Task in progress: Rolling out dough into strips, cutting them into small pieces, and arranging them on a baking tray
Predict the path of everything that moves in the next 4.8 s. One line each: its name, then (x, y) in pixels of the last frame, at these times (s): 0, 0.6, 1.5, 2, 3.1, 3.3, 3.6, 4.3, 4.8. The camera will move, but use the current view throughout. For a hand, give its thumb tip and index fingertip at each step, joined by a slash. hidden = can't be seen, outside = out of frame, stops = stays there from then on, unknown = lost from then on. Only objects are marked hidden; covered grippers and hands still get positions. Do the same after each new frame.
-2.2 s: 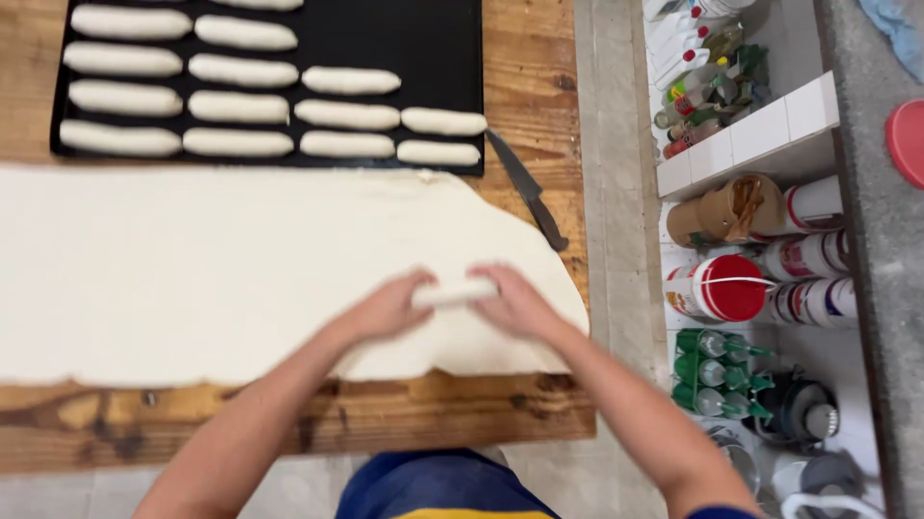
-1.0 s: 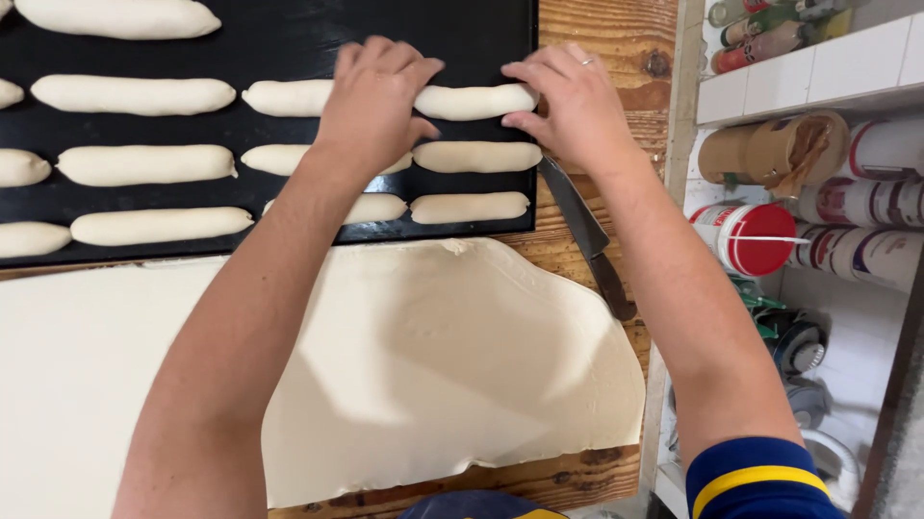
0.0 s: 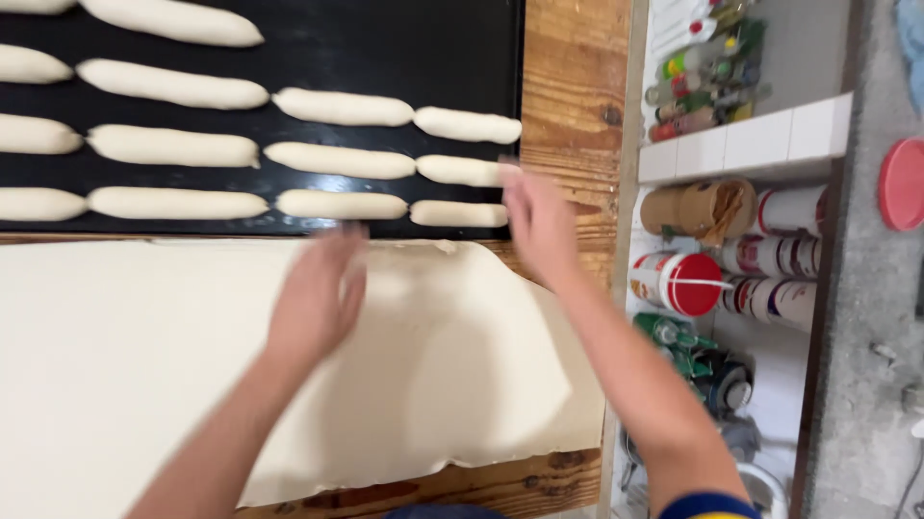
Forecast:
left hand: (362, 274)/(365, 241) outside outside outside outside outside outside outside outside
right hand: (503, 192)/(496, 172) (383, 515)/(379, 480) outside outside outside outside outside outside outside

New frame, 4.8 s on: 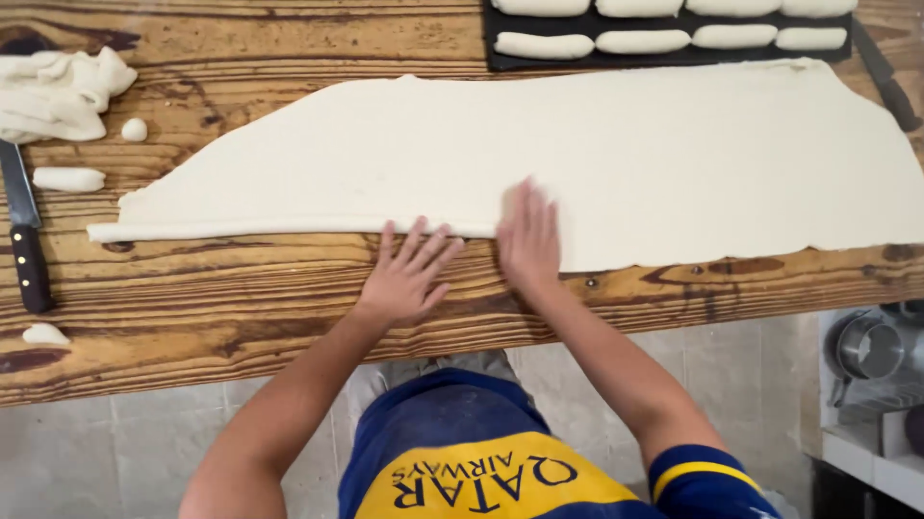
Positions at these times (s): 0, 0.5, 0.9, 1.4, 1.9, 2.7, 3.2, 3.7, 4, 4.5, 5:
long dough rope: (325, 225) (344, 232) (367, 241) (392, 230) (427, 242) (473, 236) (499, 238) (505, 251) (529, 248) (565, 246) (577, 248)
left hand: (449, 282)/(460, 240) (519, 274)/(528, 233) (560, 275)/(571, 232) (628, 275)/(636, 232) (677, 268)/(686, 224) (767, 257)/(777, 215) (787, 245)/(794, 201) (816, 242)/(832, 200) (839, 244)/(852, 204) (881, 237)/(890, 195) (902, 234)/(914, 196)
right hand: (492, 231)/(511, 191) (560, 234)/(578, 198) (607, 219)/(630, 185) (652, 259)/(661, 221) (714, 216)/(737, 184) (766, 245)/(782, 210) (830, 190)/(845, 155) (847, 224)/(861, 190) (870, 218)/(883, 186) outside (904, 209)/(899, 176)

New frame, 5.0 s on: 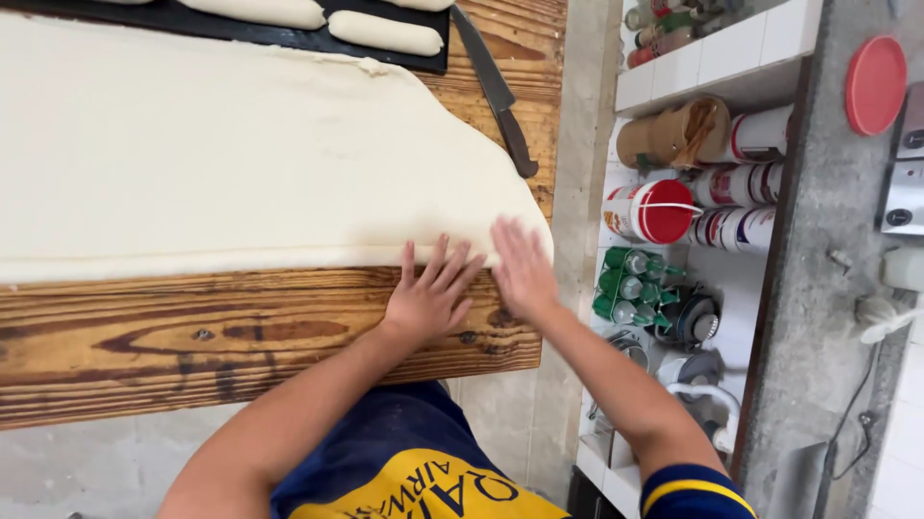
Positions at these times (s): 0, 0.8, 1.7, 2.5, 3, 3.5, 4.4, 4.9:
kitchen knife with brown hooked handle: (497, 94) (500, 86) outside outside outside (40, 268) (591, 256) (616, 332)
long dough rope: (231, 261) (349, 291) stops
left hand: (472, 300)/(482, 257) outside outside unknown
right hand: (492, 266)/(494, 226) (502, 156)/(526, 116) outside outside outside (85, 278)/(25, 266) (654, 270)/(607, 259) (625, 363)/(624, 318)

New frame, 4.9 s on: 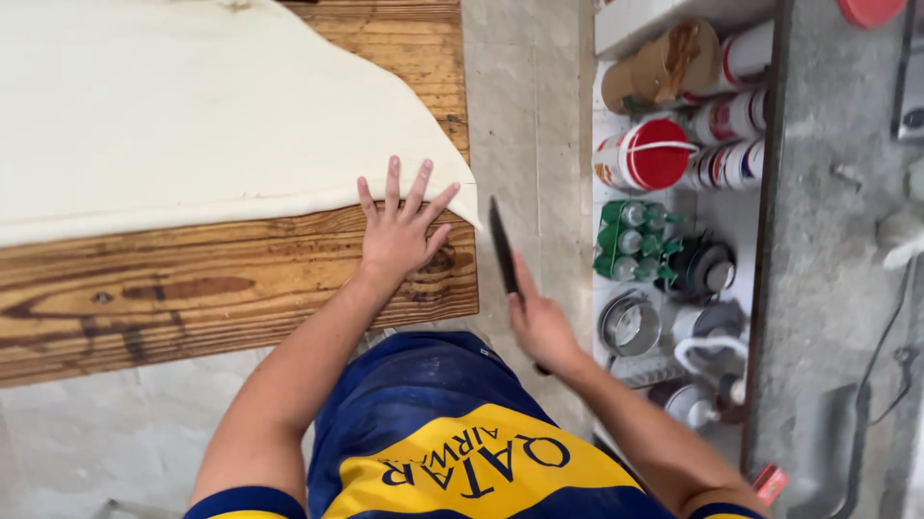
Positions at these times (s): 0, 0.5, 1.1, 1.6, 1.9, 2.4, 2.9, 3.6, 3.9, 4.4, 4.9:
kitchen knife with brown hooked handle: (507, 267) (439, 247) (406, 188) (485, 197) (508, 190) (315, 255) (38, 409) outside outside outside outside
long dough rope: (188, 215) (188, 215) (188, 215) (188, 215) (188, 215) (188, 215) (188, 215) (188, 215) (188, 215) (188, 215) outside
triangular dough offcut: hidden hidden (441, 199) (441, 193) (448, 193) (333, 280) (58, 463) outside outside outside outside
left hand: (451, 229)/(457, 188) (408, 249)/(407, 202) (396, 245)/(398, 203) (409, 252)/(416, 208) (420, 238)/(415, 191) (308, 247)/(346, 218) (51, 442)/(40, 437) outside outside outside outside
right hand: (510, 299)/(512, 250) (438, 280)/(449, 230) (411, 249)/(418, 189) (447, 218)/(489, 205) (467, 214)/(500, 204) (338, 318)/(351, 265) (85, 389)/(84, 349) outside outside outside outside

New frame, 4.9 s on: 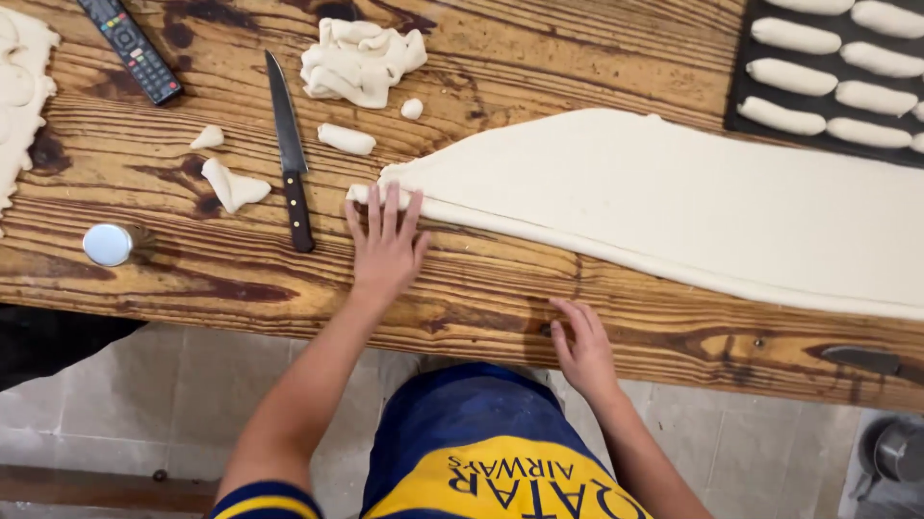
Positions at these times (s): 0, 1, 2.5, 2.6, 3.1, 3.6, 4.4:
long dough rope: (671, 270) (555, 234) (544, 259) (569, 268) (637, 265) (654, 276) (639, 306)
left hand: (429, 234)/(420, 193) (455, 230)/(446, 190) (526, 301)/(514, 242) (542, 317)/(532, 261) (604, 289)/(600, 248) (687, 299)/(664, 245) (723, 354)/(726, 306)
right hand: (557, 324)/(555, 300) (542, 253)/(553, 221) (557, 273)/(564, 237) (580, 294)/(591, 257) (654, 272)/(654, 251) (660, 272)/(668, 233) (705, 324)/(716, 290)

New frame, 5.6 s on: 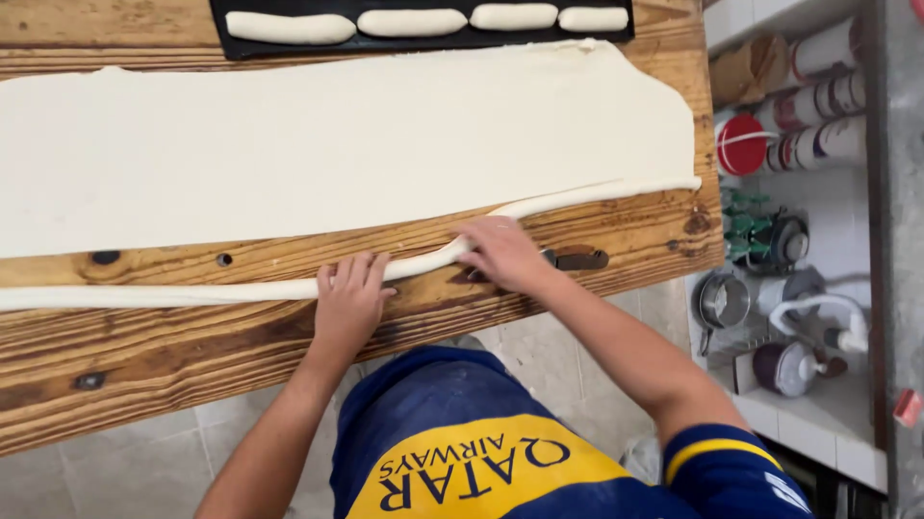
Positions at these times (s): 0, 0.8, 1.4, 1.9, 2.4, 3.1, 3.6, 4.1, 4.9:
kitchen knife with brown hooked handle: (546, 262) (597, 151) (576, 132) stops
long dough rope: (296, 290) (363, 279) (429, 268) (460, 246) (481, 261) (542, 253) (532, 252) (507, 253) (377, 254)
left hand: (392, 287)/(385, 254) (447, 287)/(441, 252) (482, 270)/(480, 250) (551, 251)/(557, 220) (573, 254)/(571, 240) (645, 245)/(639, 205) (682, 257)/(676, 211) (616, 267)/(619, 229) (484, 283)/(482, 245)
right hand: (458, 262)/(457, 235) (619, 173)/(612, 152) (573, 243)/(562, 232) (571, 243)/(566, 212) (659, 224)/(647, 217) (689, 228)/(692, 197) (657, 255)/(657, 222) (663, 231)/(662, 201) (586, 246)/(575, 217)

